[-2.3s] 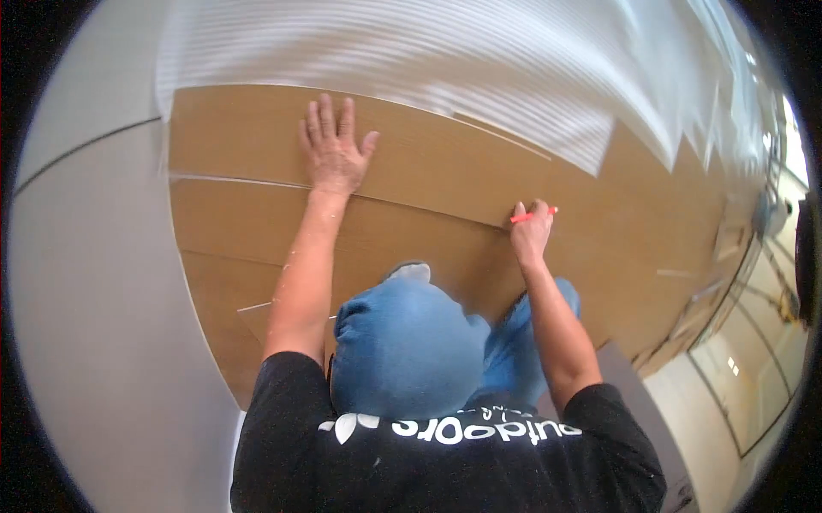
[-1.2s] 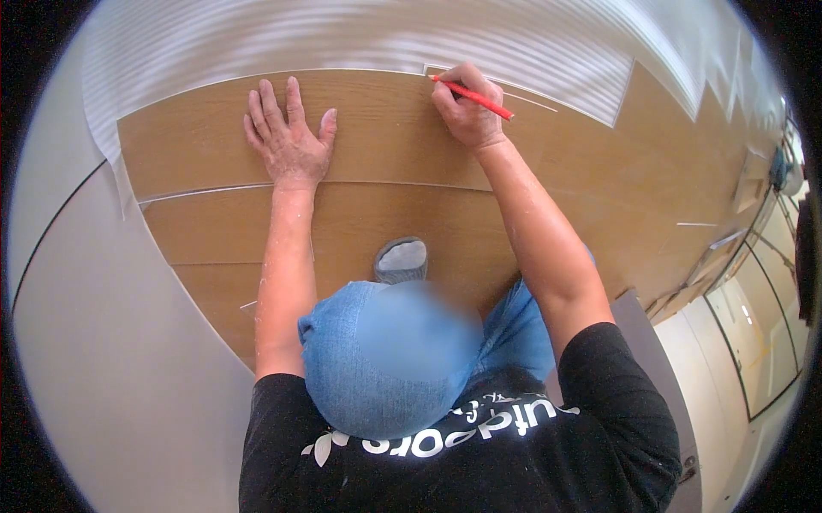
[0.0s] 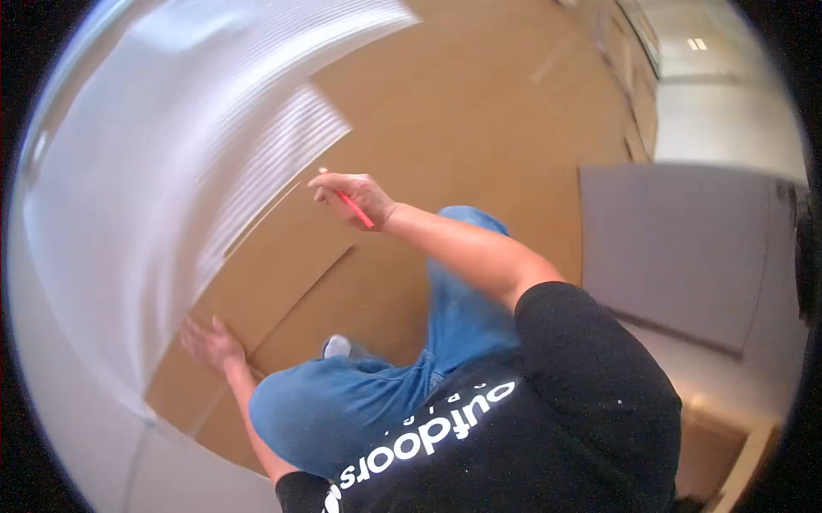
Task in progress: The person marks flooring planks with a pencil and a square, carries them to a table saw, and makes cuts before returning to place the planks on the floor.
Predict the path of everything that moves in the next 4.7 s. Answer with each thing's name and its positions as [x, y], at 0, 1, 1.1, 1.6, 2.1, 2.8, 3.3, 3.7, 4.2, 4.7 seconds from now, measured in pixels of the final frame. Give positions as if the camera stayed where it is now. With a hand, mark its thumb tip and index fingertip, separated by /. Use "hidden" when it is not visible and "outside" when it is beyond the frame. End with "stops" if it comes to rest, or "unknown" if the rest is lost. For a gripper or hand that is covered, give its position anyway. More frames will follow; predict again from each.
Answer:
red pencil: [351, 204] [554, 153] [559, 157] [561, 156] [559, 163] [561, 136] [660, 86] [731, 106] [599, 116] [578, 101]
long wood-look flooring plank: [568, 71] [568, 71] [568, 71] [568, 71] [584, 101] [560, 102] [616, 47] outside [384, 222] [345, 265]
left hand: [215, 317]/[189, 314] [521, 90]/[509, 87] [539, 92]/[529, 92] [547, 95]/[542, 103] [547, 112]/[534, 109] [543, 134]/[527, 131] [558, 174]/[547, 181] [741, 111]/[719, 68] [309, 473]/[287, 433] outside
right hand: [326, 195]/[317, 189] [553, 148]/[560, 146] [557, 151]/[563, 150] [557, 151]/[563, 147] [558, 158]/[562, 154] [564, 120]/[551, 123] [663, 73]/[652, 67] [740, 91]/[726, 94] [579, 111]/[585, 114] [551, 108]/[557, 106]

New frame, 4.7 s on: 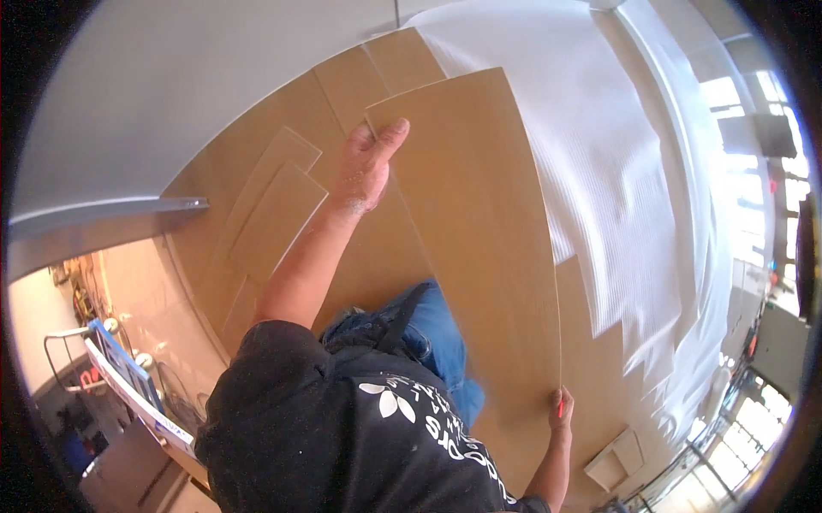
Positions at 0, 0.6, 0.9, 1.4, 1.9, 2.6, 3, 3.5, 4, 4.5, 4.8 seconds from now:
red pencil: [561, 408] [561, 396] [560, 399] [559, 417] [552, 425] [545, 420] [547, 389] [558, 424] [570, 468] [493, 480] [492, 445]
long wood-look flooring plank: [485, 244] [476, 232] [473, 233] [459, 274] [451, 273] [433, 262] [490, 340] [518, 409] [545, 459] [534, 460] [546, 459]
left hand: [402, 123]/[410, 117] [395, 120]/[397, 116] [395, 123]/[394, 118] [414, 143]/[409, 147] [446, 109]/[429, 131] [414, 89]/[418, 117] [372, 110]/[369, 114] [423, 175]/[413, 189] [547, 360]/[553, 346] [552, 425]/[556, 415] [559, 446]/[559, 436]
right hand: [558, 387]/[554, 397] [559, 376]/[555, 388] [559, 379]/[556, 390] [557, 396]/[556, 406] [550, 405]/[551, 417] [548, 398]/[544, 410] [549, 370]/[550, 379] [559, 414]/[554, 423] [573, 462]/[568, 465] [496, 486]/[491, 490] [490, 443]/[487, 447]

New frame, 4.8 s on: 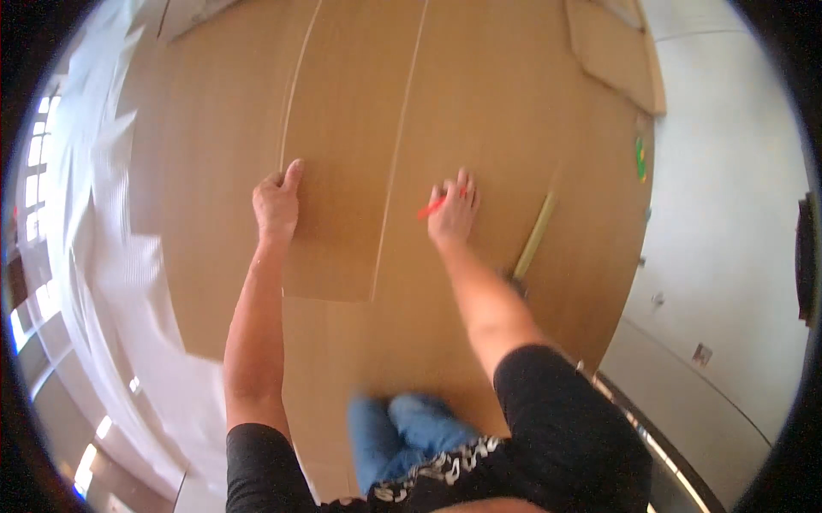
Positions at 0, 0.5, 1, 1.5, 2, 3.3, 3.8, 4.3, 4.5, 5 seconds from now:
red pencil: [441, 204] [452, 207] [455, 205] [274, 80] [274, 71] [278, 74] [275, 76] [271, 81] [283, 74] [249, 34]
long wood-look flooring plank: [349, 109] outside stops
long wood-look flooring plank: hidden hidden hidden hidden hidden outside outside outside outside [146, 153]
left hand: [299, 161]/[292, 193] [314, 60]/[305, 60] [227, 164]/[215, 151] [228, 166]/[216, 152] [94, 83]/[82, 76] [188, 13]/[174, 23] [187, 13]/[184, 24] [179, 23]/[183, 30] [147, 100]/[153, 105] [180, 380]/[182, 372]
right hand: [440, 219]/[451, 212] [449, 195]/[459, 191] [445, 190]/[454, 183] [274, 68]/[284, 44] [277, 63]/[284, 51] [278, 70]/[280, 56] [273, 72]/[275, 57] [271, 75]/[274, 63] [280, 67]/[284, 57] [223, 38]/[223, 45]

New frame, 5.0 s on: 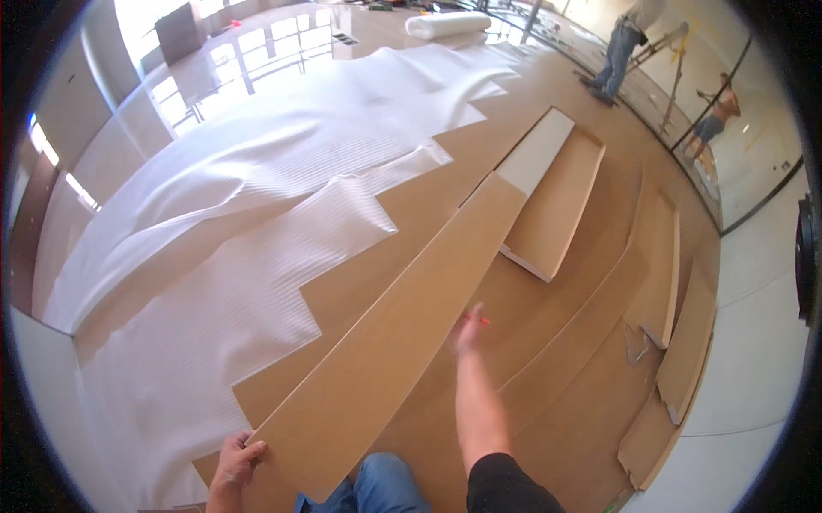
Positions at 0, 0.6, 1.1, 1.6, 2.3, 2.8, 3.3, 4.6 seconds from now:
red pencil: [483, 321] [343, 501] hidden hidden [243, 472] [247, 482] [231, 478] [204, 477]
long wood-look flooring plank: [396, 333] [181, 456] [208, 507] [186, 502] [177, 496] [190, 502] [189, 508] [196, 504]
left hand: [262, 441]/[263, 436] outside/[244, 494] outside outside [170, 511]/[174, 510] outside stops
right hand: [473, 307]/[464, 301] [295, 489]/[282, 469] [429, 419]/[422, 409] [293, 460]/[303, 455] [232, 466]/[242, 467] [235, 476]/[244, 465] [224, 476]/[226, 465] [200, 478]/[199, 475]

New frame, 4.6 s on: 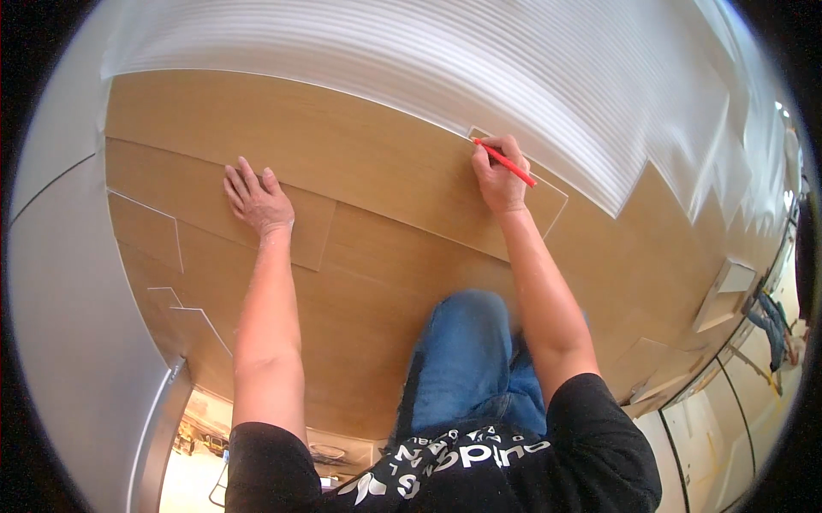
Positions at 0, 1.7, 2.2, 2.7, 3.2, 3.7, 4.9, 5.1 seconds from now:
red pencil: [505, 162] [544, 248] [563, 304] [641, 335] hidden hidden [468, 298] [484, 301]
shorter wood-look flooring plank: [209, 199] [209, 199] [209, 199] [209, 199] [209, 199] [209, 199] [300, 251] [325, 247]
long wood-look flooring plank: [337, 145] [344, 148] [366, 199] [562, 247] [500, 173] [477, 156] [472, 213] [472, 213]
left hand: [268, 169]/[241, 157] [270, 167]/[242, 155] [226, 169]/[244, 166] [505, 242]/[509, 244] [382, 304]/[364, 287] [257, 318]/[258, 316] [228, 253]/[247, 240] [270, 249]/[289, 242]
right hand: [484, 148]/[489, 144] [536, 234]/[558, 230] [571, 280]/[564, 282] [651, 326]/[646, 322] [634, 285]/[627, 288] [533, 246]/[542, 232] [450, 291]/[469, 288] [472, 293]/[484, 295]

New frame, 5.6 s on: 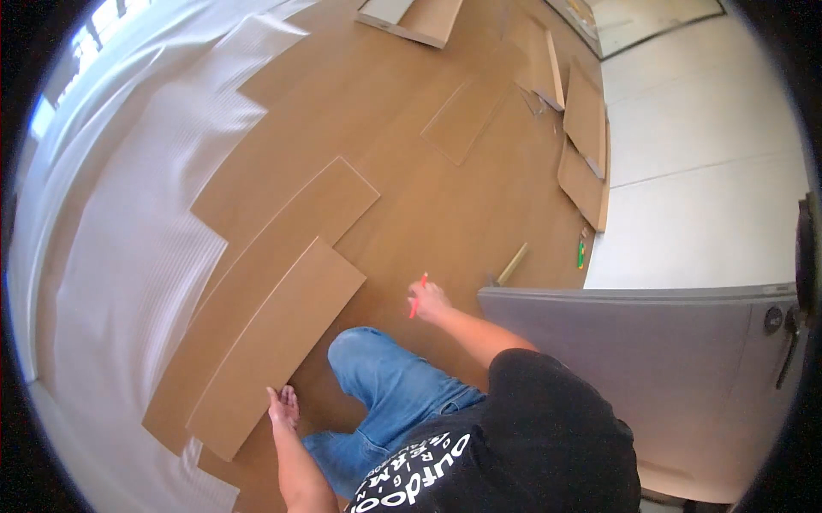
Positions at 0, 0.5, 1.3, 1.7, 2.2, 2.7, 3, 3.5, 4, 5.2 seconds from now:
red pencil: [419, 296] [443, 302] [473, 291] [481, 269] [498, 240] [514, 195] [508, 195] [526, 119] [525, 130] [506, 190]
claw hammer with yellowish handle: [511, 265] [511, 265] [511, 265] [506, 264] [508, 224] [488, 164] stops
metal triangle square: [532, 101] [532, 101] [532, 101] [532, 101] [532, 101] [532, 101] [532, 101] [532, 101] [523, 113] [514, 190]
left hand: [265, 387]/[277, 383] [269, 405]/[272, 408] [705, 445]/[729, 464] [675, 322]/[706, 334] [415, 201]/[405, 187] [388, 112]/[386, 104] [403, 99]/[392, 85] [403, 102]/[393, 85] [403, 101]/[392, 85] [231, 477]/[213, 470]
right hand: [410, 300]/[412, 291] [440, 303]/[442, 297] [474, 293]/[474, 286] [476, 265]/[489, 263] [494, 237]/[498, 241] [512, 187]/[524, 190] [505, 191]/[515, 189] [521, 114]/[530, 112] [521, 131]/[526, 125] [504, 190]/[511, 192]

